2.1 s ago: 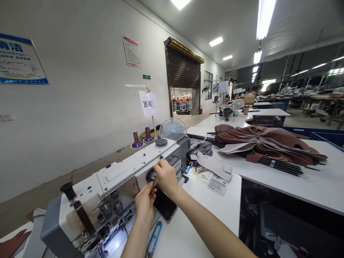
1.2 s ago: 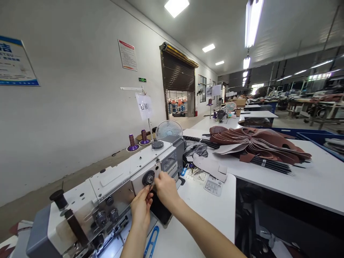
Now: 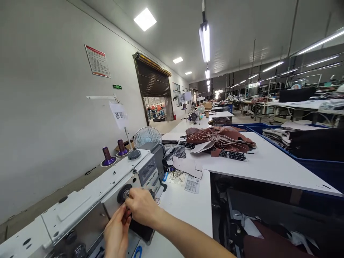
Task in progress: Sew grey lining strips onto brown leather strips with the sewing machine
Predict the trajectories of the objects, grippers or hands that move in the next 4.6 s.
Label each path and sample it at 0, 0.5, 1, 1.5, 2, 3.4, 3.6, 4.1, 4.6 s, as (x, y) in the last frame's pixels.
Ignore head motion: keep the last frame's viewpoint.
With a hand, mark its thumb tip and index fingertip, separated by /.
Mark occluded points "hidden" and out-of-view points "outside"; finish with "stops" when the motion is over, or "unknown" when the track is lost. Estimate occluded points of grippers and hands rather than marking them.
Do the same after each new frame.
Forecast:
blue thread snips: (138, 252) (138, 252) (138, 252) (138, 252) (138, 252) (138, 252) (138, 252) (138, 252) outside
left hand: (126, 206)/(125, 203) (126, 205)/(126, 202) (127, 205)/(126, 202) (127, 204)/(126, 202) (126, 204)/(125, 202) (126, 207)/(124, 203) (122, 209)/(121, 205) (121, 210)/(122, 208) (121, 207)/(120, 209)
right hand: (128, 199)/(131, 198) (127, 192)/(129, 194) (133, 188)/(133, 191) (129, 195)/(131, 199) (128, 192)/(129, 195) (129, 197)/(131, 200) (124, 190)/(126, 192) (123, 162)/(123, 165) outside

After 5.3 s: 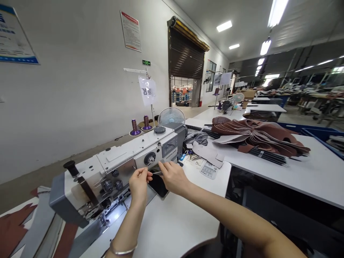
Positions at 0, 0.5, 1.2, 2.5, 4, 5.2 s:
blue thread snips: (160, 173) (176, 180) (194, 188) stops
wide grey-lined leather piece: (41, 222) (41, 222) outside (52, 226) (50, 200) (49, 196)
left hand: (148, 167)/(147, 169) (150, 168)/(149, 170) outside outside (98, 233)/(104, 231) (96, 237)/(106, 229)
right hand: (161, 173)/(159, 162) (155, 164)/(152, 161) (163, 204)/(158, 204) outside (111, 231)/(107, 233) (111, 234)/(107, 231)

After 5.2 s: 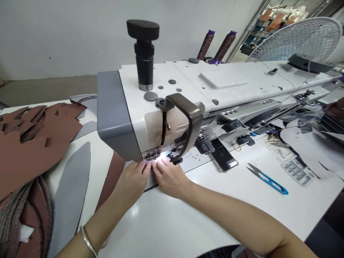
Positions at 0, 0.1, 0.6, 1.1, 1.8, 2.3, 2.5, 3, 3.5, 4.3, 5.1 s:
wide grey-lined leather piece: (90, 108) (91, 107) (89, 106) (89, 106) (94, 107) (93, 106) (93, 107) (106, 120) (107, 122) (103, 127) (122, 206)
left hand: (144, 169)/(151, 163) (144, 170)/(151, 163) (145, 169)/(150, 164) (140, 168)/(147, 166) (141, 167)/(147, 167) (141, 167)/(146, 170) (141, 167)/(147, 168) (140, 168)/(145, 172) (135, 161)/(137, 163) (134, 164)/(139, 167) outside
right hand: (157, 173)/(151, 166) (158, 173)/(151, 164) (158, 171)/(152, 163) (158, 171)/(152, 162) (159, 171)/(153, 162) (158, 170)/(153, 162) (158, 170)/(153, 162) (158, 169)/(154, 165) (157, 171)/(151, 165) (170, 151)/(171, 145) outside

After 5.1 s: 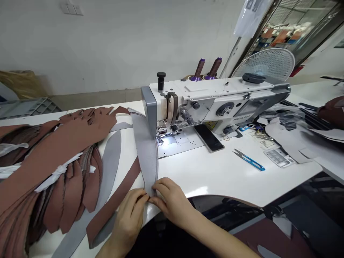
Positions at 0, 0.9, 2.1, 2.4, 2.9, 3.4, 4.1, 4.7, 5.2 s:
wide grey-lined leather piece: (146, 152) (155, 153) hidden hidden hidden hidden hidden hidden hidden
brown leather strip: (114, 201) (114, 201) (126, 186) (126, 186) (134, 190) (156, 187) (161, 178) (164, 190) (167, 188)
grey lining strip: (105, 183) (105, 183) (105, 183) (105, 183) (105, 183) (112, 184) (123, 187) (150, 186) (153, 183)
left hand: (144, 201)/(152, 198) (158, 217)/(163, 221) unknown
right hand: (152, 196)/(151, 192) (167, 182)/(168, 192) (146, 169)/(137, 165) (141, 167)/(134, 161) (145, 166)/(138, 165) (154, 170)/(154, 170) (162, 170)/(161, 170) (163, 168)/(161, 168) (166, 165)/(164, 165)

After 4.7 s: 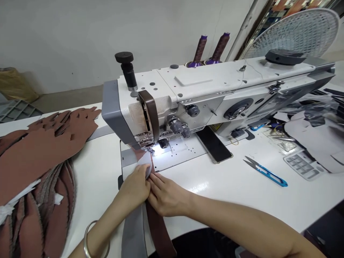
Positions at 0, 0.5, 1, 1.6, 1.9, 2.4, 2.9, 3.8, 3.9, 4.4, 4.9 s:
brown leather strip: (155, 217) (159, 211) (158, 207) (160, 206) (162, 212) (162, 212) (163, 212) (161, 213) (160, 212) (154, 208) (151, 206)
grey lining strip: (134, 219) (138, 214) (138, 212) (140, 211) (138, 219) (140, 215) (141, 216) (141, 216) (141, 215) (141, 211) (137, 209)
left hand: (143, 181)/(149, 165) (147, 176)/(151, 157) (148, 175)/(152, 157) (149, 172)/(152, 155) (146, 181)/(151, 165) (147, 175)/(154, 161) (147, 178)/(154, 172) (147, 177)/(153, 173) (148, 176)/(154, 172) (148, 170)/(154, 165) (148, 166)/(154, 159)
right hand: (150, 194)/(149, 191) (155, 189)/(153, 187) (155, 189)/(151, 184) (156, 184)/(152, 180) (156, 190)/(155, 187) (155, 188)/(153, 182) (156, 187)/(153, 183) (155, 187)/(151, 182) (155, 186)/(151, 181) (154, 185)/(151, 179) (153, 185)/(149, 178)

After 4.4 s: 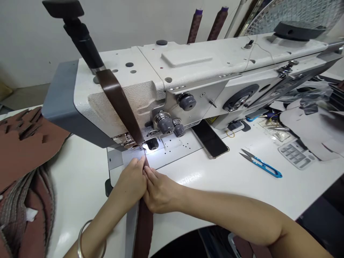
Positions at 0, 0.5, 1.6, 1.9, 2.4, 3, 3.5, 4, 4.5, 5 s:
brown leather strip: (144, 219) (141, 216) (145, 169) (146, 165) (146, 163) (146, 164) (145, 162) (145, 162) hidden hidden
grey lining strip: (132, 219) (128, 216) (134, 156) (135, 155) (135, 154) (136, 154) (137, 153) (140, 156) (140, 155) (141, 160)
left hand: (139, 172)/(146, 165) (139, 167)/(145, 158) (138, 170)/(145, 165) (139, 167)/(145, 168) (140, 163)/(145, 161) (140, 165)/(145, 166) (137, 166)/(143, 164) (139, 164)/(143, 162) (137, 161)/(142, 155) (138, 159)/(142, 153)
right hand: (146, 189)/(142, 182) (145, 189)/(140, 181) (141, 200)/(137, 190) (141, 194)/(137, 184) (142, 189)/(139, 181) (146, 188)/(142, 181) (146, 181)/(143, 177) (146, 179)/(142, 175) (147, 171)/(141, 165) (149, 167)/(143, 167)

